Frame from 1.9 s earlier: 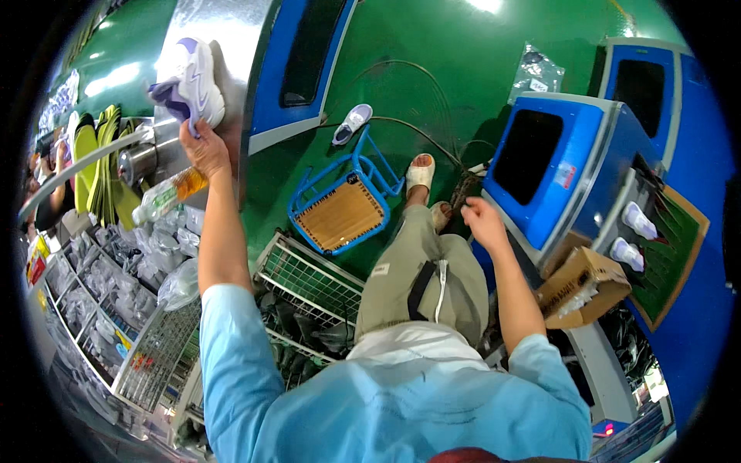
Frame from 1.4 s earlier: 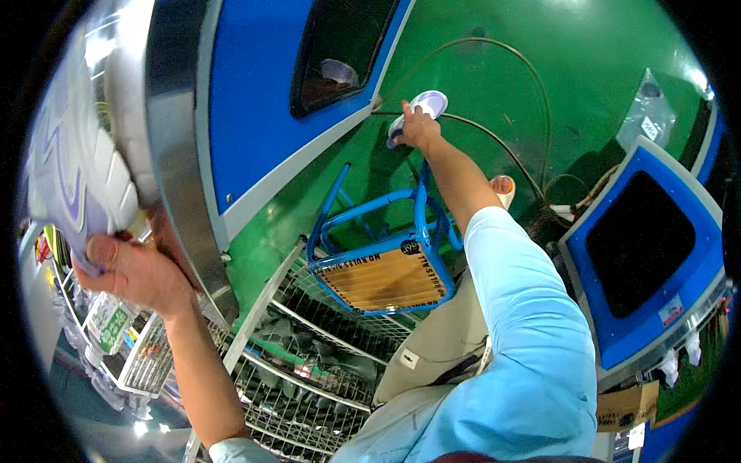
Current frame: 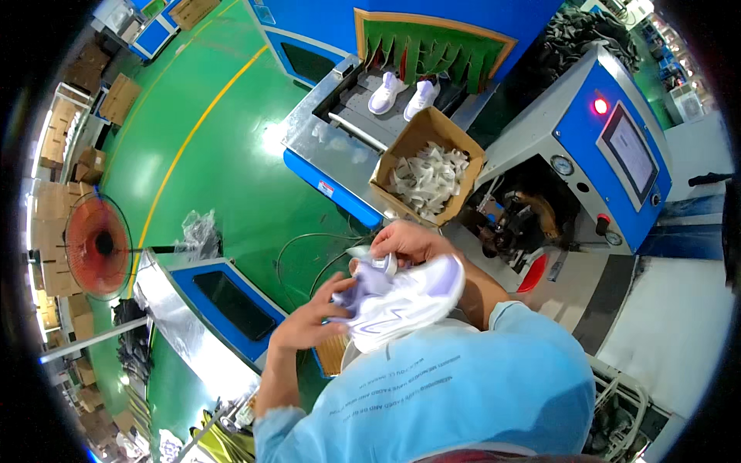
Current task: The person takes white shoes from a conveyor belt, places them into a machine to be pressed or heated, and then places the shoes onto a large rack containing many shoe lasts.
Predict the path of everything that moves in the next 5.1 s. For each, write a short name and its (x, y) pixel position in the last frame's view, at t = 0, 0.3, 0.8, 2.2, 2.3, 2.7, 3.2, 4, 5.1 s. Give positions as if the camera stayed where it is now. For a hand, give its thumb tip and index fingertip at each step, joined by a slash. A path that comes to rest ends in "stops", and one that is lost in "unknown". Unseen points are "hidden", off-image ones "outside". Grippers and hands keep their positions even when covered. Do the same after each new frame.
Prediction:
white and purple sneaker: (403, 301) (408, 301) (215, 351) hidden hidden hidden hidden hidden hidden
white and purple sneaker: (376, 262) (388, 270) (198, 356) hidden hidden hidden hidden hidden hidden
white and purple sneaker: (421, 100) (421, 100) (421, 100) (421, 100) (419, 100) (408, 89) (500, 159) (527, 299) (508, 272)
dark green shoe last: hidden hidden hidden hidden hidden hidden hidden (526, 252) (474, 257)
left hand: (348, 332)/(350, 320) (377, 318)/(374, 311) (219, 372)/(216, 373) (415, 112)/(405, 109) (423, 111)/(410, 102) (408, 101)/(404, 90) (457, 176)/(470, 160) (482, 231)/(481, 244) (482, 240)/(477, 239)
right hand: (373, 252)/(374, 257) (404, 238)/(400, 242) (458, 224)/(446, 224) (560, 147)/(577, 139) (558, 152)/(577, 144) (552, 152)/(573, 143) (455, 182)/(524, 170) (529, 300)/(524, 270) (494, 291)/(516, 264)

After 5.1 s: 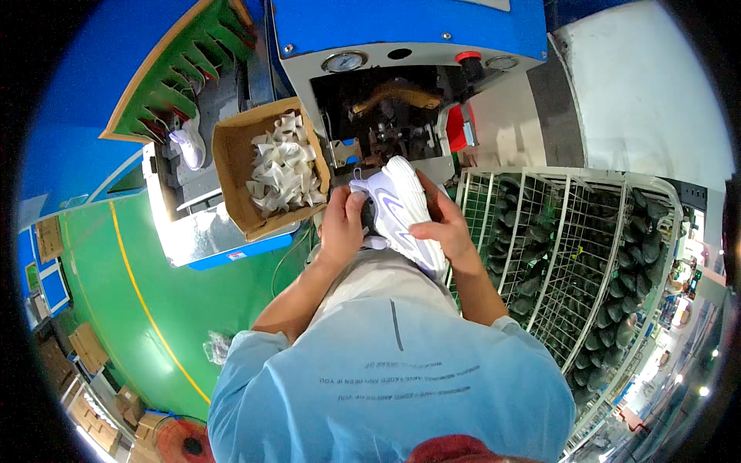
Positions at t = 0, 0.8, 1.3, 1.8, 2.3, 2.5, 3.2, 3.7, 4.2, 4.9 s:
white and purple sneaker: (402, 214) (438, 162) (410, 131) (414, 121) (410, 226) (383, 231) (380, 200) (258, 222) (203, 223) (197, 228)
white and purple sneaker: (189, 144) (189, 144) (189, 144) (189, 144) (189, 144) (189, 144) (189, 144) (189, 144) (189, 144) (200, 130)
dark green shoe last: (368, 212) (410, 141) (409, 146) (407, 152) (406, 158) (401, 149) (649, 308) hidden hidden hidden
white padding strip: hidden (405, 186) (386, 183) (290, 186) hidden hidden hidden hidden hidden hidden
left hand: (358, 195)/(356, 192) (397, 186)/(405, 185) (375, 177)/(382, 185) (314, 179)/(320, 183) (393, 193)/(418, 220) (377, 212)/(386, 216) (397, 192)/(391, 192) (209, 237)/(220, 221) (210, 237)/(202, 236) (196, 131)/(185, 129)
right hand: (412, 232)/(415, 175) (433, 160)/(456, 126) (398, 144)/(412, 101) (402, 147)/(418, 110) (414, 245)/(429, 204) (405, 173)/(417, 161) (637, 319)/(646, 297) (613, 246)/(610, 238) (326, 43)/(333, 1) (328, 55)/(341, 20)

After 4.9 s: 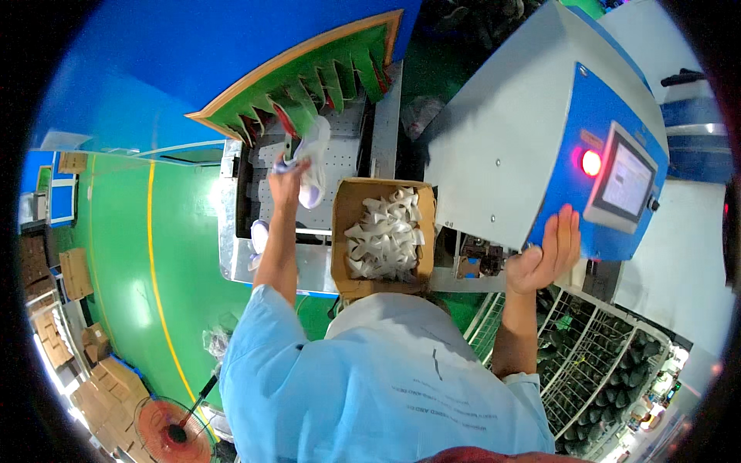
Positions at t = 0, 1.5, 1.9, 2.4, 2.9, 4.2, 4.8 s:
white and purple sneaker: (309, 162) (497, 325) (521, 292) (509, 258) (515, 278) (474, 327) (314, 257)
dark green shoe last: hidden (474, 324) (510, 268) hidden hidden (606, 434) hidden
white padding strip: hidden hidden (488, 300) (472, 284) hidden hidden hidden
left hand: (308, 165)/(290, 152) (476, 309)/(475, 305) (487, 305)/(485, 300) (471, 283)/(470, 287) (464, 279)/(458, 281) (479, 330)/(471, 318) (300, 318)/(295, 296)
right hand: (537, 245)/(556, 216) (507, 331)/(513, 288) (526, 285)/(545, 256) (501, 255)/(526, 229) (505, 282)/(535, 269) (598, 438)/(606, 430) (598, 379)/(594, 381)

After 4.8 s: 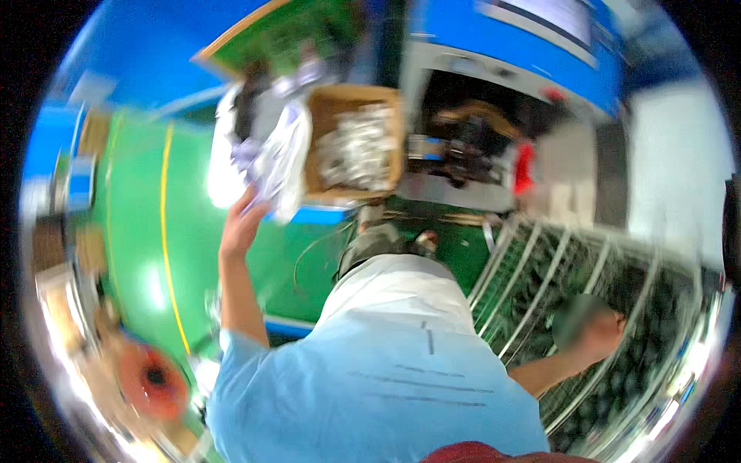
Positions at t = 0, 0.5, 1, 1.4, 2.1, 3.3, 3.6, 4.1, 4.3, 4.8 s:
white and purple sneaker: (232, 162) (236, 202) (258, 409) hidden hidden hidden hidden hidden hidden hidden
white and purple sneaker: (278, 160) (263, 186) (265, 389) hidden hidden hidden hidden hidden hidden hidden
white and purple sneaker: (310, 72) (310, 72) (310, 72) (310, 72) (308, 89) (463, 187) (491, 198) (475, 222) (497, 210) (481, 161)
dark green shoe last: hidden hidden hidden hidden hidden hidden (462, 167) (437, 209) (477, 185) hidden
white padding strip: hidden hidden hidden hidden hidden hidden hidden hidden (462, 213) (457, 182)
left hand: (257, 211)/(259, 196) (267, 213)/(262, 211) (280, 419)/(278, 422) (265, 292)/(264, 290) (317, 85)/(306, 92) (426, 183)/(419, 187) (408, 160)/(420, 172) (442, 199)/(439, 197) (459, 218)/(456, 207) (458, 185)/(461, 184)
right hand: (622, 315)/(618, 318) (529, 162)/(523, 158) (458, 135)/(454, 129) (452, 51)/(460, 28) (438, 77)/(457, 45) (455, 197)/(488, 146) (510, 200)/(491, 167) (481, 224)/(481, 190) (508, 207)/(507, 184) (468, 161)/(494, 124)

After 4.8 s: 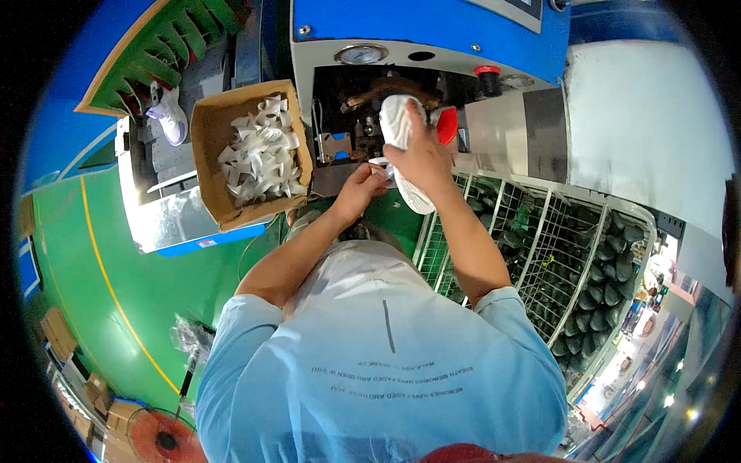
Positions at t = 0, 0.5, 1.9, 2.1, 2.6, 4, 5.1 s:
white and purple sneaker: (405, 150) (402, 134) (395, 253) (413, 262) (183, 180) (165, 214) (165, 214)
white and purple sneaker: (169, 115) (169, 115) hidden hidden hidden (266, 143) (404, 205)
dark green shoe last: hidden hidden (576, 364) (593, 362) hidden hidden hidden
dark green shoe last: hidden hidden hidden hidden hidden (207, 148) (377, 184)
white padding strip: (380, 170) (272, 172) hidden hidden hidden hidden hidden
left hand: (382, 173)/(384, 171) (292, 174)/(273, 176) (382, 236)/(374, 219) (407, 254)/(395, 237) (161, 226)/(167, 208) (228, 187)/(229, 140) (363, 254)/(363, 257)
right hand: (391, 149)/(417, 102) (388, 137)/(419, 101) (558, 382)/(568, 363) (584, 369)/(589, 358) (552, 260)/(550, 249) (254, 153)/(280, 60) (433, 196)/(413, 164)

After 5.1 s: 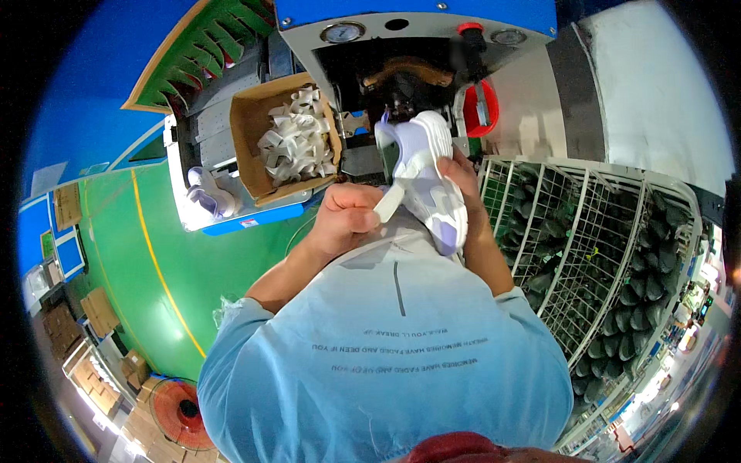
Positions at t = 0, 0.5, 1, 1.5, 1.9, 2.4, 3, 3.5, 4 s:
white and purple sneaker: (428, 179) (420, 195) (452, 154) (418, 122) (421, 112) (419, 189) (362, 194) (420, 223) (258, 190)
dark green shoe last: (390, 153) (382, 196) (427, 124) (425, 124) (424, 125) (422, 125) (478, 197) (607, 391) hidden
white padding strip: hidden hidden (391, 163) (397, 143) (306, 144) hidden hidden hidden hidden
left hand: (364, 210)/(370, 218) (383, 171)/(375, 171) (390, 164)/(393, 165) (390, 144)/(399, 153) (317, 145)/(327, 153) (392, 156)/(414, 188) (343, 171)/(354, 174) (416, 212)/(406, 200) (224, 211)/(229, 198)
right hand: (445, 161)/(429, 135) (422, 202)/(426, 143) (454, 140)/(466, 110) (408, 118)/(423, 75) (410, 111)/(428, 76) (416, 221)/(417, 184) (487, 229)/(498, 210) (595, 396)/(604, 386) (596, 330)/(592, 332)

